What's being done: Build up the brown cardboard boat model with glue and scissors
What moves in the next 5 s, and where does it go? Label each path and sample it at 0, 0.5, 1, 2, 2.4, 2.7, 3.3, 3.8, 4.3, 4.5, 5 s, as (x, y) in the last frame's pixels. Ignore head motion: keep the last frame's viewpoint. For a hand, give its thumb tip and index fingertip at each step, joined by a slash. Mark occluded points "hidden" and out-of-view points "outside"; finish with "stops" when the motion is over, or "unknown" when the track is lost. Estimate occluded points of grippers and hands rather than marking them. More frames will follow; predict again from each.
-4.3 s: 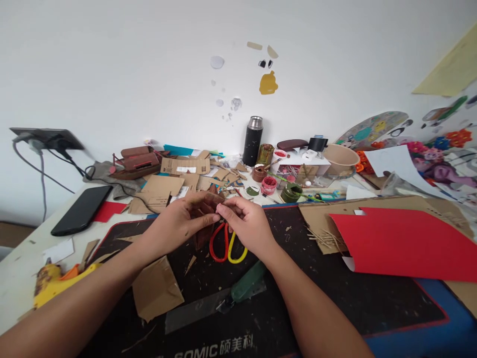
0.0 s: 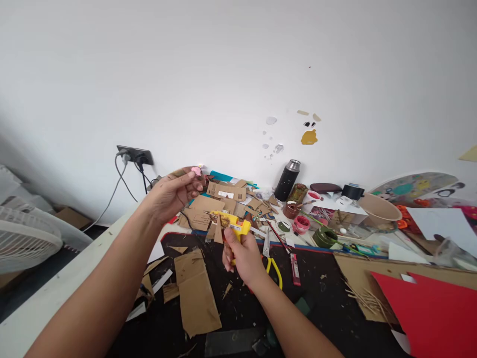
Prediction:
small pink flower piece: (196, 171) (218, 190) (229, 199) stops
yellow hot glue gun: (236, 225) (260, 221) (264, 220) stops
left hand: (200, 173)/(199, 174) (219, 191)/(218, 190) (230, 201)/(228, 199) stops
right hand: (227, 226)/(229, 246) (248, 219)/(246, 250) (250, 217)/(249, 247) stops

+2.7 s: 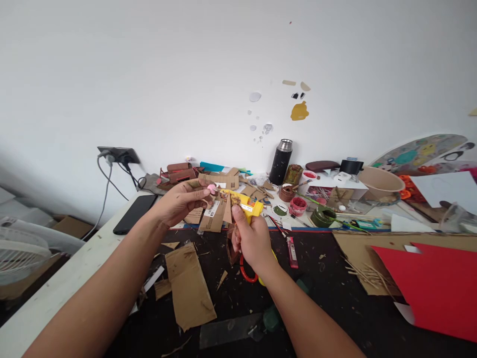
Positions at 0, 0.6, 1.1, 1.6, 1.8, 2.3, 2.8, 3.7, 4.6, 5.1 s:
small pink flower piece: (212, 189) (212, 190) (212, 190) (212, 189) (211, 188) (211, 187) (213, 190) (134, 147) (101, 147) (155, 165)
yellow hot glue gun: (247, 205) (247, 205) (247, 205) (247, 205) (247, 205) (247, 205) (249, 205) (205, 230) (140, 264) (133, 273)
left hand: (212, 191)/(211, 188) (213, 192)/(212, 189) (214, 192)/(212, 190) (214, 192)/(212, 188) (213, 191)/(212, 188) (212, 190)/(211, 187) (214, 193)/(212, 190) (141, 152)/(139, 149) (111, 153)/(106, 146) (161, 169)/(158, 163)
right hand: (232, 203)/(238, 235) (232, 204)/(237, 238) (234, 203)/(238, 237) (232, 203)/(236, 235) (232, 204)/(235, 236) (232, 203)/(235, 234) (233, 203)/(237, 235) (196, 237)/(200, 243) (141, 274)/(160, 258) (155, 267)/(168, 264)

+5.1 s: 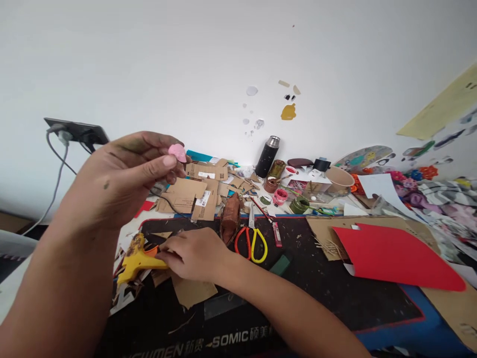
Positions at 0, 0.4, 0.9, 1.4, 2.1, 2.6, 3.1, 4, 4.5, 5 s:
small pink flower piece: (177, 153) (238, 202) (237, 226) (238, 225) hidden hidden hidden (242, 224) stops
yellow hot glue gun: (137, 263) (156, 254) stops
left hand: (183, 158)/(180, 152) (223, 205)/(221, 204) (221, 229)/(221, 228) (221, 228)/(220, 228) (223, 229)/(222, 229) (225, 226)/(225, 229) (225, 232)/(229, 233) (214, 224)/(223, 213) (216, 231)/(226, 211) (224, 224)/(227, 209)
right hand: (156, 256)/(166, 253) (248, 215)/(244, 226) (255, 219)/(250, 230) (245, 224)/(241, 231) (229, 244)/(226, 240) (228, 245)/(226, 240) (227, 246)/(228, 242) (238, 230)/(235, 232) (241, 225)/(237, 228) (242, 215)/(241, 222)

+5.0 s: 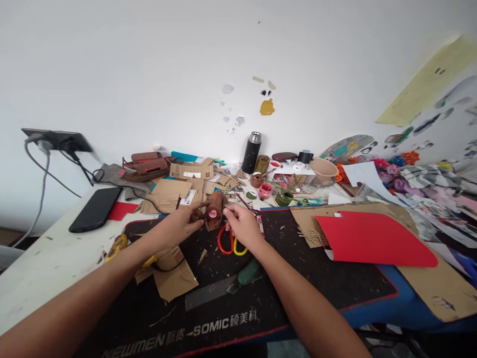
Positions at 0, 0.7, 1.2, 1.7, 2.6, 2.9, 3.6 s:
left hand: (204, 220)/(210, 206) (219, 213)/(211, 212) (220, 212)/(210, 207) (220, 212)/(211, 209) (215, 214)/(208, 211) (209, 233)/(205, 211) (211, 231)/(206, 204)
right hand: (224, 210)/(223, 217) (224, 208)/(225, 213) (225, 207)/(225, 213) (226, 208)/(225, 213) (221, 214)/(220, 220) (218, 217)/(217, 224) (216, 218)/(214, 223)

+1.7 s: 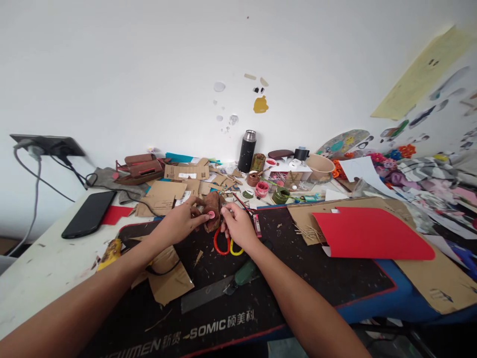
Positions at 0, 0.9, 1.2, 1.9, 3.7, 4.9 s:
small pink flower piece: (211, 214) (205, 218) (201, 220) stops
left hand: (215, 213)/(207, 210) (209, 215)/(204, 212) (205, 234)/(201, 212) (206, 232)/(202, 205) unknown
right hand: (221, 208)/(221, 213) (216, 214)/(216, 221) (214, 218)/(213, 225) (212, 219)/(210, 224) (302, 170)/(300, 170) (295, 177)/(295, 176)

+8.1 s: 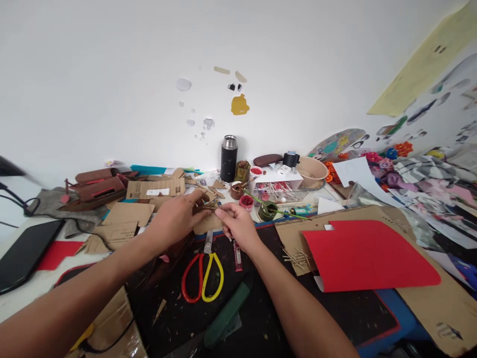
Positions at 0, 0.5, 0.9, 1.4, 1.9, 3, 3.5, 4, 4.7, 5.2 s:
small paint-stained cardboard scrap: (208, 218) (211, 219) (218, 208) (212, 189) (211, 197) (211, 197) (211, 197) (211, 197) (211, 197) hidden
thin green painted stick: (209, 205) (213, 201) (186, 199) (164, 218) (181, 217) (200, 225) (221, 232) (241, 223) (240, 227) (232, 238)
thin green painted stick: hidden hidden hidden hidden hidden hidden (204, 226) (228, 242) (226, 250) (226, 250)
left hand: (208, 209)/(204, 204) (213, 204)/(209, 207) (187, 195)/(183, 202) (160, 217)/(160, 223) (168, 227)/(171, 231) (195, 230)/(196, 230) (200, 229)/(201, 228) (221, 250)/(224, 249) (223, 227)/(221, 228) (266, 171)/(266, 170)
right hand: (214, 209)/(219, 213) (219, 210)/(223, 215) (224, 201)/(229, 205) (215, 180)/(220, 185) (190, 212)/(198, 215) (200, 226)/(202, 227) (228, 225)/(232, 230) (248, 219)/(250, 224) (252, 223)/(252, 230) (241, 229)/(241, 237)

